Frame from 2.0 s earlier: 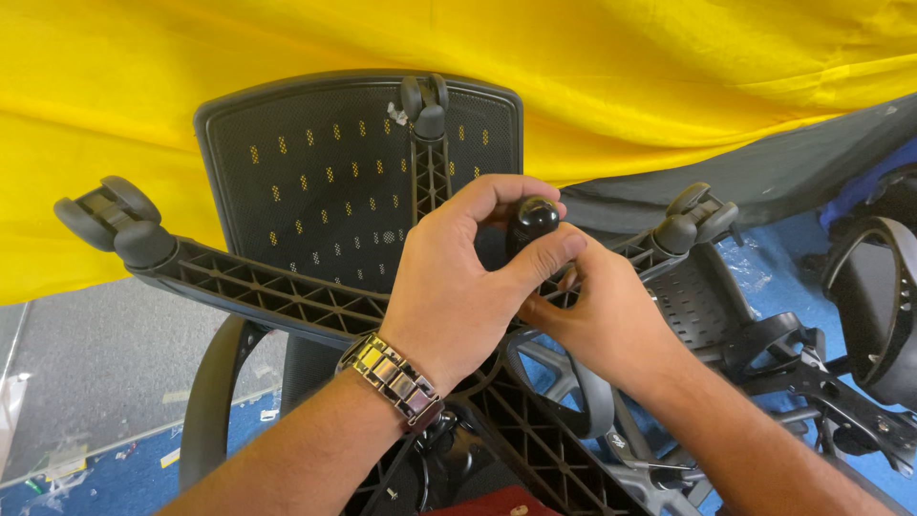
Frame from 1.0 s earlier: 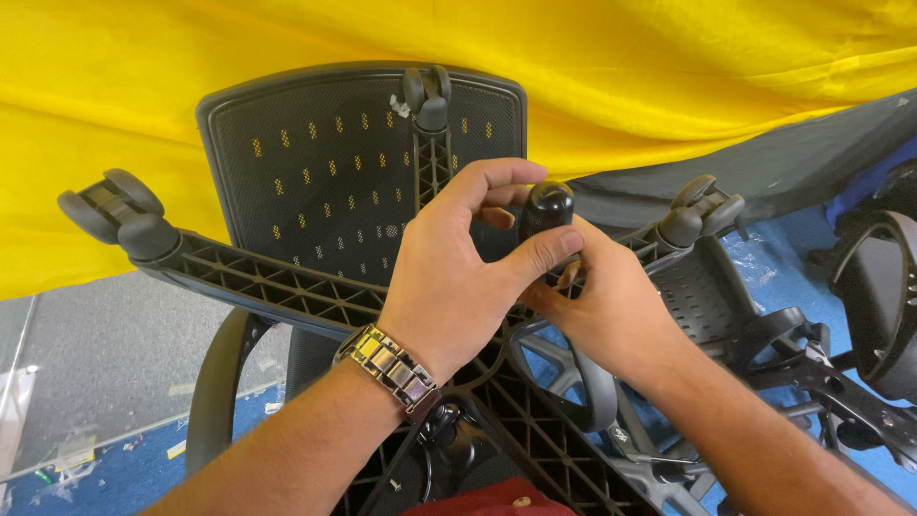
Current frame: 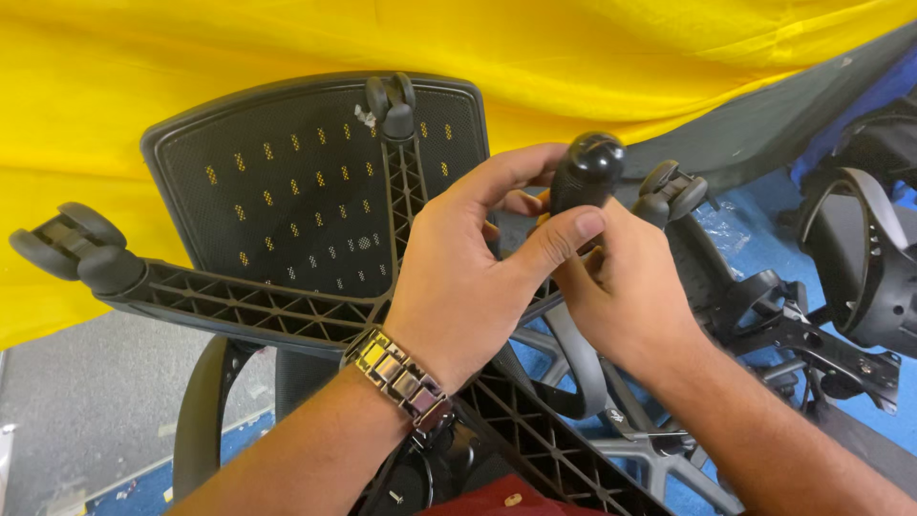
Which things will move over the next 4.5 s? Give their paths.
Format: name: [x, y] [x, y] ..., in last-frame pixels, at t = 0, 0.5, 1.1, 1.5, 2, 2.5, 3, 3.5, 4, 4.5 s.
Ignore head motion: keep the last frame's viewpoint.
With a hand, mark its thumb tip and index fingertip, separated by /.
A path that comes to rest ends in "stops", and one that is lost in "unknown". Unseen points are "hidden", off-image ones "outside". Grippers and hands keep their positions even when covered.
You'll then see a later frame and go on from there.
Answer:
black-handled screwdriver: [579, 192] [569, 212] [562, 212] [571, 213] [596, 225] [595, 225] [583, 225] [620, 210] [653, 164] [665, 165]
black five-legged chair base with casters: [430, 341] [430, 341] [430, 341] [430, 341] [430, 341] [430, 341] [430, 341] [409, 346] [453, 268] [472, 242]
left hand: [594, 233]/[568, 166] [590, 243]/[567, 172] [588, 240]/[562, 181] [593, 244]/[585, 171] [601, 253]/[612, 189] [600, 257]/[613, 195] [590, 256]/[601, 188] outside [620, 428]/[599, 428] [591, 413]/[572, 421]
right hand: [563, 244]/[557, 210] [551, 256]/[550, 224] [543, 271]/[563, 237] [549, 274]/[568, 245] [558, 289]/[566, 249] [547, 285]/[563, 239] [543, 289]/[555, 255] [582, 255]/[591, 242] [614, 204]/[623, 188] [645, 209]/[636, 194]

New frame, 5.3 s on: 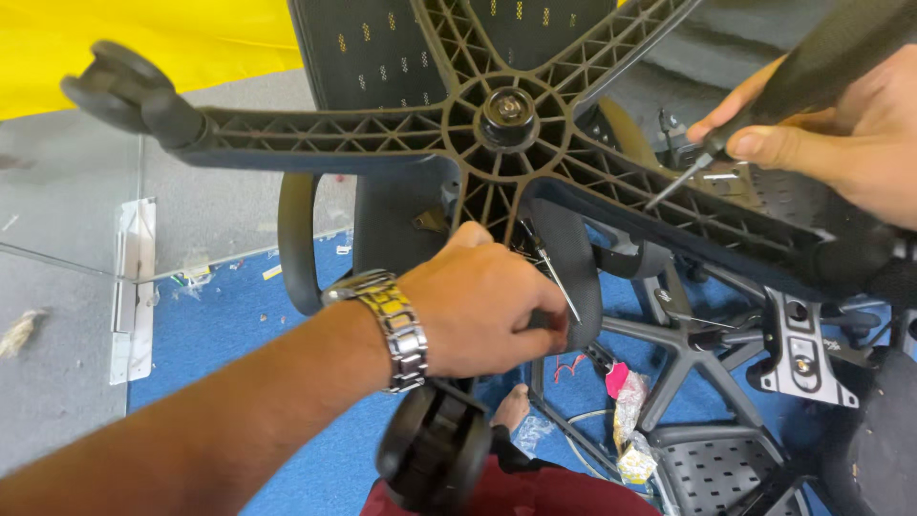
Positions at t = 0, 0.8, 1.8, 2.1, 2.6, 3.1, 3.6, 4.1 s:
black-handled screwdriver: [781, 97] [561, 214] [543, 249] [536, 233] [542, 234] [541, 230] [540, 238] [530, 230]
black five-legged chair base with casters: [506, 122] [391, 264] stops
left hand: [551, 350]/[553, 345] [438, 362]/[416, 352] [537, 250]/[553, 196] [551, 260]/[545, 194] [571, 262]/[559, 195] [555, 258]/[548, 188] [561, 273]/[549, 199] [537, 244]/[539, 198]
right hand: [740, 138]/[717, 119] [534, 280]/[519, 250] [527, 301]/[514, 285] [523, 302]/[516, 264] [522, 307]/[514, 263] [520, 299]/[506, 258] [518, 307]/[496, 254] [517, 306]/[505, 265]

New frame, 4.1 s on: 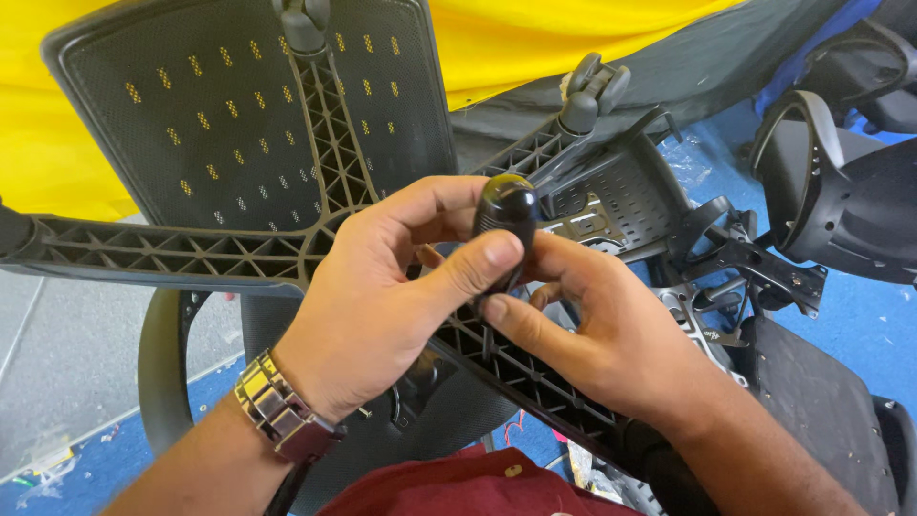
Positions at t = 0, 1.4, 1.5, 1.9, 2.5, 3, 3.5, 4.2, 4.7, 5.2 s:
left hand: [505, 252]/[514, 206] [516, 267]/[514, 224] [506, 257]/[517, 227] [517, 263]/[513, 215] [508, 254]/[515, 218] [511, 264]/[516, 215] [536, 283]/[533, 226] [504, 243]/[514, 202] [518, 258]/[522, 209] [526, 277]/[516, 210]
right hand: [487, 312]/[480, 270] [495, 309]/[477, 248] [490, 315]/[474, 266] [475, 316]/[467, 252] [479, 312]/[472, 278] [481, 322]/[486, 285] [471, 321]/[470, 252] [482, 316]/[474, 278] [481, 331]/[480, 290] [479, 334]/[485, 287]

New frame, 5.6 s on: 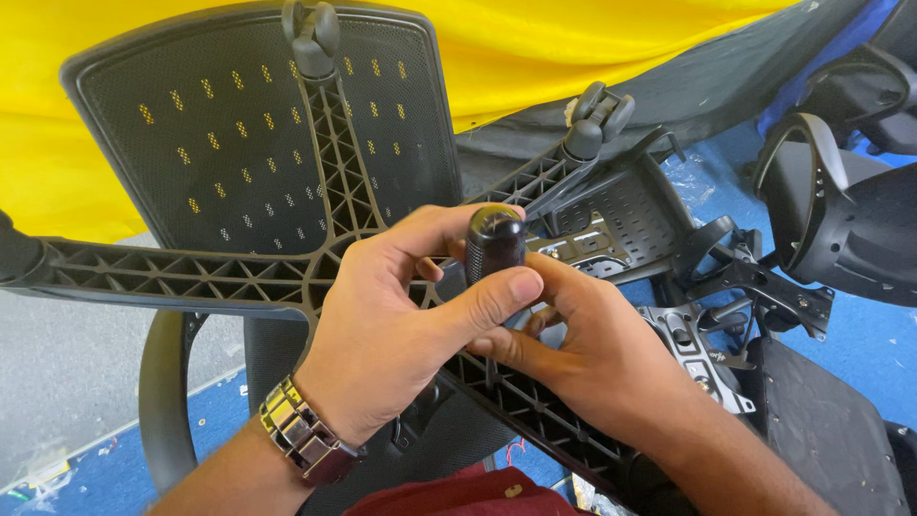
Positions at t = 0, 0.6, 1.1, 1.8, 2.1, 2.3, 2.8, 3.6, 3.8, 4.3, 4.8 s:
black-handled screwdriver: [494, 261] [505, 255] [488, 251] [482, 247] [488, 254] [477, 248] [476, 247] [476, 259] [475, 249] stops
left hand: [523, 289]/[515, 221] [514, 276]/[514, 227] [507, 265]/[499, 223] [493, 260]/[497, 218] [513, 269]/[497, 219] [489, 259]/[499, 217] [494, 261]/[495, 212] [506, 276]/[484, 212] [496, 259]/[492, 209] [493, 260]/[488, 198] [495, 258]/[489, 205]
right hand: [479, 343]/[477, 292] [475, 337]/[477, 284] [463, 336]/[473, 283] [471, 327]/[467, 295] [466, 340]/[477, 289] [472, 334]/[471, 305] [471, 342]/[467, 297] [454, 355]/[465, 295] [461, 335]/[462, 287] stops

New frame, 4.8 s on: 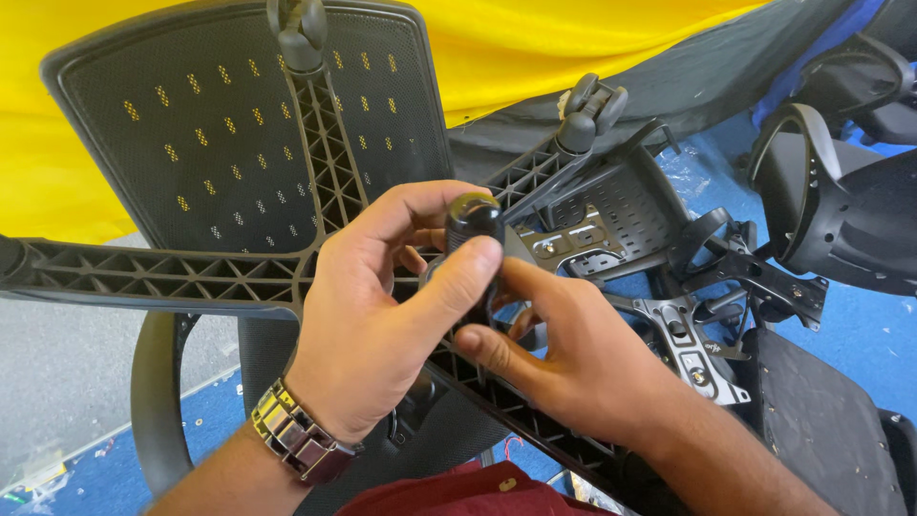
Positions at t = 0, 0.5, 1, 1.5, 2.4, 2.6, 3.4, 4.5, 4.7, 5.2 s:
left hand: [489, 258]/[483, 204] [484, 253]/[485, 204] [471, 251]/[486, 201] [493, 265]/[490, 218] [497, 274]/[483, 201] [492, 264]/[479, 220] [499, 260]/[493, 202] [504, 269]/[498, 206] [504, 269]/[499, 221] [493, 260]/[491, 217]
right hand: [456, 341]/[464, 287] [459, 343]/[459, 289] [458, 348]/[464, 288] [455, 352]/[463, 285] [458, 352]/[470, 304] [450, 355]/[465, 266] [460, 333]/[455, 291] [466, 343]/[476, 300] [460, 335]/[459, 281] [466, 330]/[457, 272]

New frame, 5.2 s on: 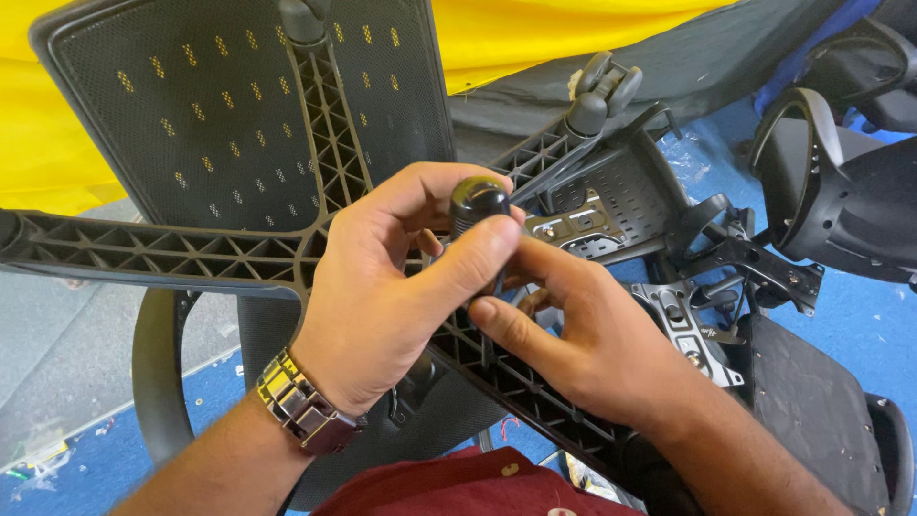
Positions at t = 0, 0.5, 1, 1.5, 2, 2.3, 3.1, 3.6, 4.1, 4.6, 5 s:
black-handled screwdriver: [480, 226] [481, 228] [480, 229] [472, 229] [476, 227] [477, 228] [468, 222] [480, 226] [472, 225] [461, 222] [457, 224]
left hand: [505, 238]/[502, 195] [501, 236]/[500, 189] [495, 233]/[502, 192] [496, 234]/[503, 194] [507, 243]/[492, 196] [503, 241]/[482, 190] [495, 237]/[479, 184] [501, 241]/[498, 190] [503, 238]/[492, 187] [501, 223]/[486, 162] [496, 231]/[481, 174]
right hand: [473, 311]/[465, 252] [476, 320]/[462, 261] [472, 317]/[466, 278] [466, 320]/[473, 300] [471, 320]/[471, 288] [488, 324]/[485, 302] [469, 317]/[479, 288] [468, 325]/[471, 273] [469, 328]/[476, 277] [465, 327]/[480, 293] [466, 325]/[469, 294]

